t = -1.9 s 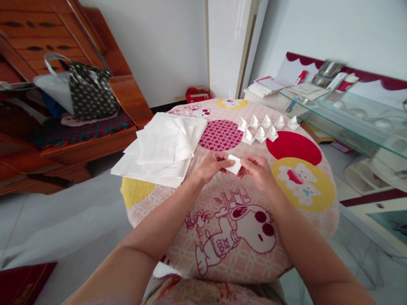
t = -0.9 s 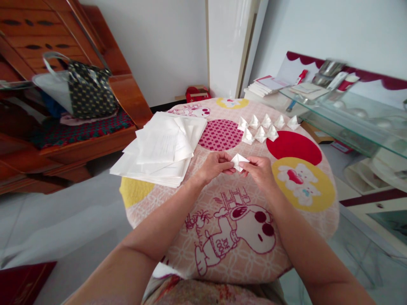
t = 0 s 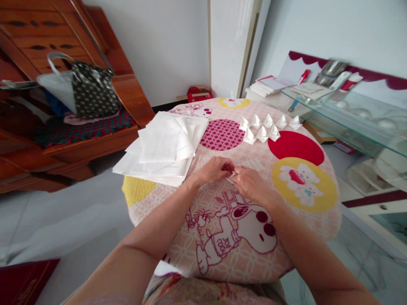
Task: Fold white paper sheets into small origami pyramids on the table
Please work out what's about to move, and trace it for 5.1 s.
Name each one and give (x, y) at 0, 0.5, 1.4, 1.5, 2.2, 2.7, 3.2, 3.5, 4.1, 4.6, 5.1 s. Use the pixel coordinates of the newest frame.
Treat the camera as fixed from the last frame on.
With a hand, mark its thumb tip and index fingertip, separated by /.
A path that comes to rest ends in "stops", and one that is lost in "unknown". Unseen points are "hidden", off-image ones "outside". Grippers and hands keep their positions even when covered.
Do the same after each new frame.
small white origami boat: (232, 176) (233, 178) (234, 174) (235, 174) (235, 174) (234, 174) (235, 174) (234, 174) (234, 170) (235, 162) (236, 161)
left hand: (226, 174)/(233, 173) (226, 179)/(230, 180) (229, 172)/(226, 176) (229, 171)/(226, 176) (227, 172)/(227, 175) (228, 173)/(228, 173) (227, 174)/(229, 173) (227, 174)/(229, 173) (235, 172)/(230, 175) (236, 162)/(229, 167) (239, 161)/(230, 166)
right hand: (235, 181)/(233, 184) (237, 181)/(239, 189) (238, 175)/(242, 181) (239, 176)/(242, 181) (240, 175)/(243, 181) (239, 175)/(240, 178) (238, 177)/(238, 176) (237, 176)/(236, 175) (236, 174)/(239, 174) (240, 161)/(240, 171) (241, 160)/(241, 170)

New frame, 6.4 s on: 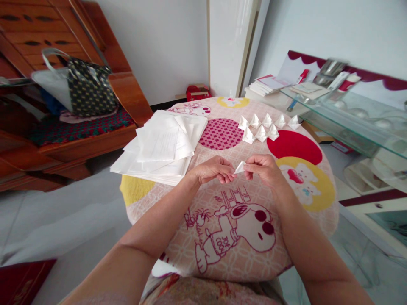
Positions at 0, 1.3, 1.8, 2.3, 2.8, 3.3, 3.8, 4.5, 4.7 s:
small white origami boat: (240, 168) (241, 163) (241, 162) (240, 161) (238, 160) (236, 164) (235, 164) (237, 160) (237, 159)
left hand: (236, 175)/(234, 178) (239, 166)/(235, 170) (238, 166)/(235, 170) (241, 167)/(232, 169) (243, 166)/(233, 170) (240, 161)/(231, 169) (237, 160)/(229, 169) (240, 161)/(230, 170) (237, 158)/(231, 169)

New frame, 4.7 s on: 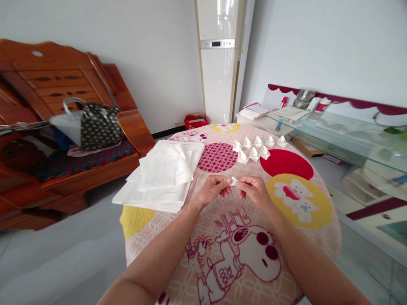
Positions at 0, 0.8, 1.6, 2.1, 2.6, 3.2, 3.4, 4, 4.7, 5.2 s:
small white origami boat: (233, 181) (233, 188) (234, 194) (234, 193) (235, 193) (236, 190) (232, 182) (236, 179) stops
left hand: (234, 180)/(229, 191) (229, 190)/(228, 192) (230, 191)/(234, 191) (228, 194)/(234, 189) (229, 192)/(232, 191) (231, 188)/(232, 190) (224, 177)/(223, 182) (229, 180)/(230, 182) (232, 181)/(230, 179) (232, 182)/(229, 177)
right hand: (236, 183)/(240, 193) (237, 193)/(232, 189) (241, 191)/(235, 194) (238, 192)/(232, 192) (239, 189)/(238, 194) (242, 187)/(240, 190) (244, 181)/(242, 182) (239, 181)/(240, 171) (242, 186)/(234, 181) (242, 186)/(230, 182)

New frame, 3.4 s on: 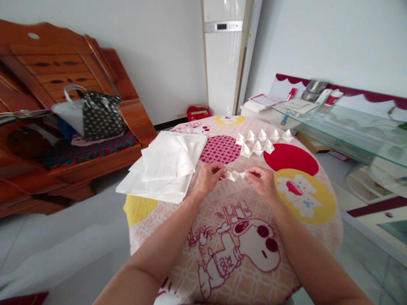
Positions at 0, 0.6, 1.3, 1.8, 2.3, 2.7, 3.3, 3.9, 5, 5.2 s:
left hand: (227, 170)/(225, 175) (231, 173)/(232, 175) (234, 174)/(233, 173) (234, 176)/(231, 171) (233, 173)/(232, 170) (227, 178)/(234, 168) (233, 183)/(239, 180) (229, 181)/(235, 179) stops
right hand: (247, 174)/(245, 176) (241, 175)/(242, 165) (244, 180)/(236, 174) (244, 180)/(232, 176) (241, 181)/(229, 176) (241, 183)/(230, 178) (239, 185)/(235, 182) (240, 183)/(232, 170) (242, 177)/(237, 172) (242, 177)/(238, 168)

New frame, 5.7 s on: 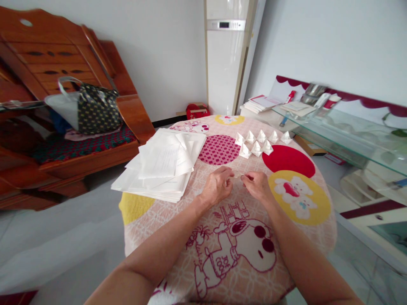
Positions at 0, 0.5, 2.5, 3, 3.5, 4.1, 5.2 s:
small white origami boat: (237, 179) (238, 179) hidden (280, 147) stops
small white printed paper sheet: (158, 160) (158, 160) (158, 160) (158, 160) (158, 160) (158, 160) (160, 150)
left hand: (227, 181)/(234, 179) (226, 183)/(234, 180) (218, 174)/(223, 171) (218, 174)/(223, 171) (218, 174)/(223, 171) (208, 163)/(210, 164) (159, 157)/(161, 149)

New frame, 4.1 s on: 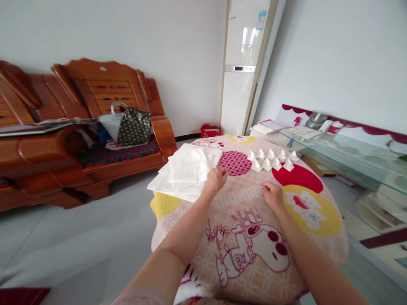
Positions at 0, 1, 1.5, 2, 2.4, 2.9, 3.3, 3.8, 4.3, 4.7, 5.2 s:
small white printed paper sheet: (185, 169) (188, 160) (246, 176) (243, 185) (249, 186) (247, 192) stops
left hand: (225, 173)/(226, 175) (186, 165)/(187, 159) (237, 175)/(238, 171) (232, 177)/(234, 169) (233, 201)/(241, 184) (240, 192)/(235, 195) (233, 188)/(231, 177) (232, 189)/(232, 178) (232, 189)/(232, 187) stops
right hand: (262, 187)/(259, 187) (262, 188)/(258, 189) (252, 189)/(257, 171) (256, 194)/(247, 190) (257, 194)/(254, 195) (260, 192)/(265, 201) (258, 190)/(260, 197) (260, 192)/(257, 187) (259, 192)/(254, 192) stops

